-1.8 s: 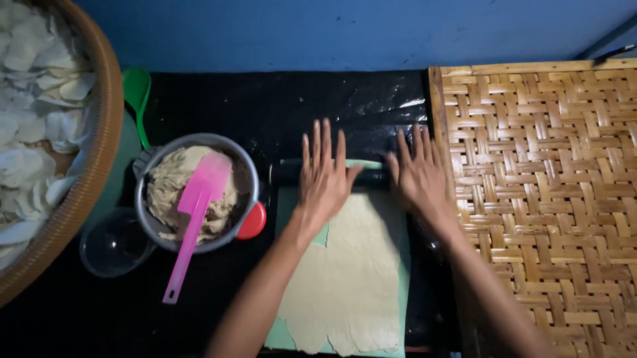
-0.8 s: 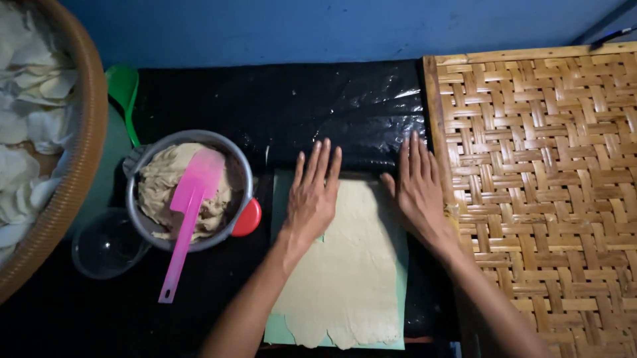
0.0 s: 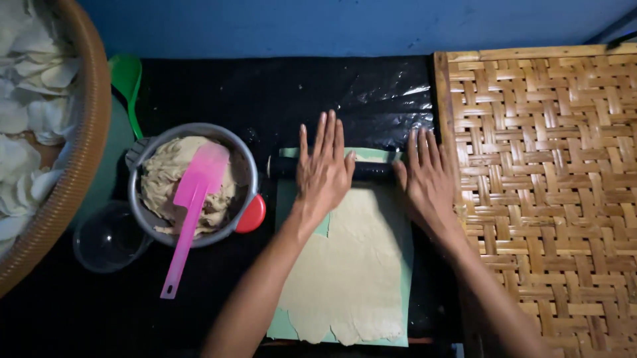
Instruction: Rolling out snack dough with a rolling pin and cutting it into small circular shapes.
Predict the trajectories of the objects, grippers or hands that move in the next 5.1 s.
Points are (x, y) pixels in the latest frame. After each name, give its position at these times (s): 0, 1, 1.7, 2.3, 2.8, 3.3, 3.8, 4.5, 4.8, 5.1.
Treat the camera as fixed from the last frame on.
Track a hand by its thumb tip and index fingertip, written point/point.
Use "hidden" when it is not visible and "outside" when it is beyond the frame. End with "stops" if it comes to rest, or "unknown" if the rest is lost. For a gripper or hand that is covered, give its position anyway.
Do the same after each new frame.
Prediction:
black rolling pin: (342, 170) (338, 211) (340, 225) (344, 279) (341, 266) (271, 217) (257, 228) stops
pink spatula: (195, 211) (195, 211) (195, 211) (195, 211) (195, 211) (195, 211) (184, 221) (164, 205) (180, 199) (199, 199)
light green mat: (341, 245) (341, 245) (341, 245) (341, 245) (347, 238) (379, 230) (372, 230) stops
flattened dough sheet: (345, 262) (345, 262) (345, 262) (345, 262) (354, 253) (385, 246) (378, 244) stops
left hand: (353, 154)/(336, 122) (353, 202)/(336, 166) (358, 200)/(335, 164) (339, 297)/(342, 269) (334, 296)/(327, 274) (273, 244)/(250, 237) (195, 227)/(176, 210) (168, 210)/(168, 214) (189, 196)/(188, 205) (204, 190)/(208, 195)
right hand: (397, 163)/(416, 131) (395, 207)/(411, 174) (400, 204)/(412, 172) (415, 270)/(420, 244) (413, 154)/(415, 146) (451, 150)/(446, 133) (311, 189)/(311, 166) (244, 192)/(256, 153) stops

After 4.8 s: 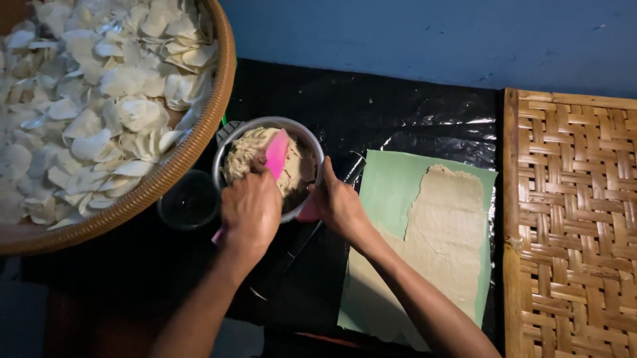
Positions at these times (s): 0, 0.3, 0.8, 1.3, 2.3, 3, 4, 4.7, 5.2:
black rolling pin: (310, 225) (310, 225) (310, 225) (310, 225) (310, 225) (310, 225) (313, 220) (379, 256) (378, 238)
pink spatula: (257, 183) (269, 187) (276, 193) (268, 217) (356, 259) (313, 204) (266, 194) stops
small lump of dough: hidden hidden hidden (310, 179) (402, 236) (397, 236) (397, 236) hidden hidden
left hand: (266, 182)/(262, 190) (276, 180)/(277, 185) (285, 179)/(279, 196) (273, 207)/(267, 232) (348, 278)/(371, 241) (309, 221)/(311, 194) (314, 247)/(299, 228) (365, 269)/(376, 240) (385, 228)/(366, 191)
right hand: (312, 189)/(330, 158) (311, 189)/(329, 158) (311, 189)/(329, 156) (313, 203)/(327, 163) (453, 254)/(452, 234) unknown

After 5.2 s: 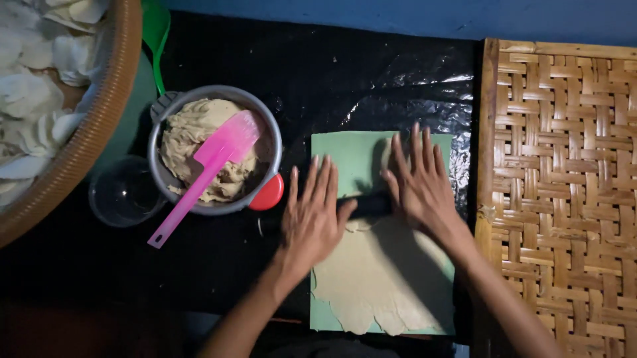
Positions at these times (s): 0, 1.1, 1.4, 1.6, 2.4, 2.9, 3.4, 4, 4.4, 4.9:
black rolling pin: (348, 209) (359, 232) (359, 212) (360, 233) (362, 226) (375, 206) (370, 168) (371, 188) (370, 154) (388, 141)
left hand: (354, 202)/(331, 162) (362, 236)/(340, 199) (362, 200)/(342, 162) (353, 243)/(341, 211) (351, 240)/(342, 210) (362, 198)/(344, 160) (372, 126)/(348, 89) (339, 200)/(342, 167) (363, 132)/(344, 98) (365, 167)/(360, 135)
right hand: (386, 173)/(398, 133) (399, 220)/(412, 182) (395, 188)/(409, 148) (394, 231)/(412, 192) (392, 225)/(410, 186) (386, 198)/(401, 162) (400, 109)/(423, 78) (392, 204)/(400, 171) (390, 125)/(404, 93) (424, 120)/(431, 99)

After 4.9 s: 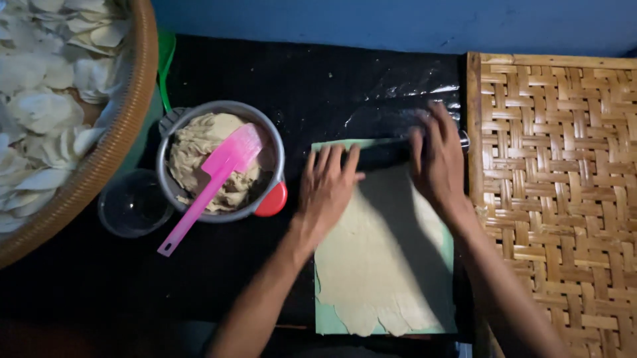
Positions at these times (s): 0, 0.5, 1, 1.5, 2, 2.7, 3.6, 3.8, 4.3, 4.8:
black rolling pin: (383, 155) (377, 239) (377, 239) (376, 192) (373, 227) (379, 212) stops
pink spatula: (214, 185) (214, 185) (214, 185) (214, 185) (214, 185) (211, 187) (216, 201) (214, 202) (209, 205) (211, 197)
left hand: (363, 179)/(357, 150) (372, 249)/(358, 212) (376, 251)/(356, 212) (370, 156)/(342, 118) (366, 243)/(351, 204) (214, 202)/(206, 184) (235, 183)/(221, 198) (241, 179)/(226, 193) (242, 189)/(228, 198) (232, 183)/(216, 196)
right hand: (415, 135)/(420, 115) (402, 236)/(411, 200) (402, 243)/(416, 206) (395, 147)/(418, 112) (392, 234)/(419, 193) (320, 204)/(333, 167) (273, 198)/(286, 160) stops

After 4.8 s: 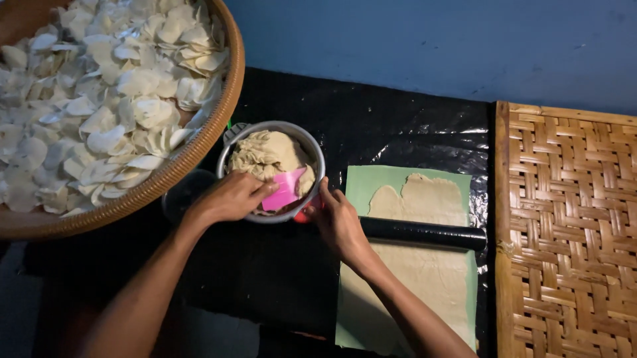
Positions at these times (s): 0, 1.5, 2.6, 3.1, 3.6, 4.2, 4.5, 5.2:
black rolling pin: (402, 231) (401, 227) (459, 194) (451, 207) (451, 215) (443, 217) (443, 221) (406, 233)
pink spatula: (257, 197) (302, 245) (334, 265) (326, 261) (341, 259) (343, 270) (357, 278) (283, 245)
gray bowl of dough with red handle: (271, 172) (269, 141) stops
small lump of dough: (305, 182) (339, 206) (366, 224) (359, 225) (360, 221) (362, 217) (364, 217) hidden
left hand: (276, 187)/(259, 198) (312, 238)/(312, 244) (335, 288)/(340, 245) (336, 263)/(334, 241) (350, 269)/(351, 232) (348, 270)/(346, 252) (362, 280)/(354, 259) (300, 252)/(286, 227)
right hand: (308, 208)/(324, 176) (410, 243)/(403, 209) (451, 201)/(468, 183) (448, 209)/(464, 198) (448, 219)/(463, 207) (441, 222)/(454, 210) (439, 224)/(453, 213) (407, 248)/(404, 213)

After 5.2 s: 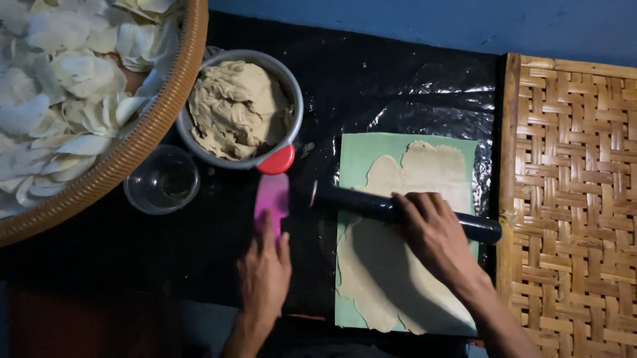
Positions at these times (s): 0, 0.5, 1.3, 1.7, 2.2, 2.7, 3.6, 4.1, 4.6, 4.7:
black rolling pin: (405, 212) (395, 217) (404, 178) (407, 172) (400, 178) (383, 172) (396, 234) (399, 231) (403, 197) (400, 199)
left hand: (287, 236)/(268, 209) (338, 227)/(337, 197) (371, 146)/(354, 113) (359, 184)/(361, 154) (348, 198)/(344, 169) (330, 208)/(319, 180) (338, 256)/(350, 228) (358, 238)/(348, 200) (373, 167)/(354, 126) (373, 172)/(355, 132)
right hand: (405, 227)/(403, 189) (398, 236)/(381, 196) (400, 134)/(419, 103) (423, 123)/(429, 108) (418, 188)/(429, 161) (478, 160)/(471, 144) (404, 248)/(417, 210) (397, 231)/(418, 195) (406, 153)/(425, 120) (406, 154)/(419, 123)

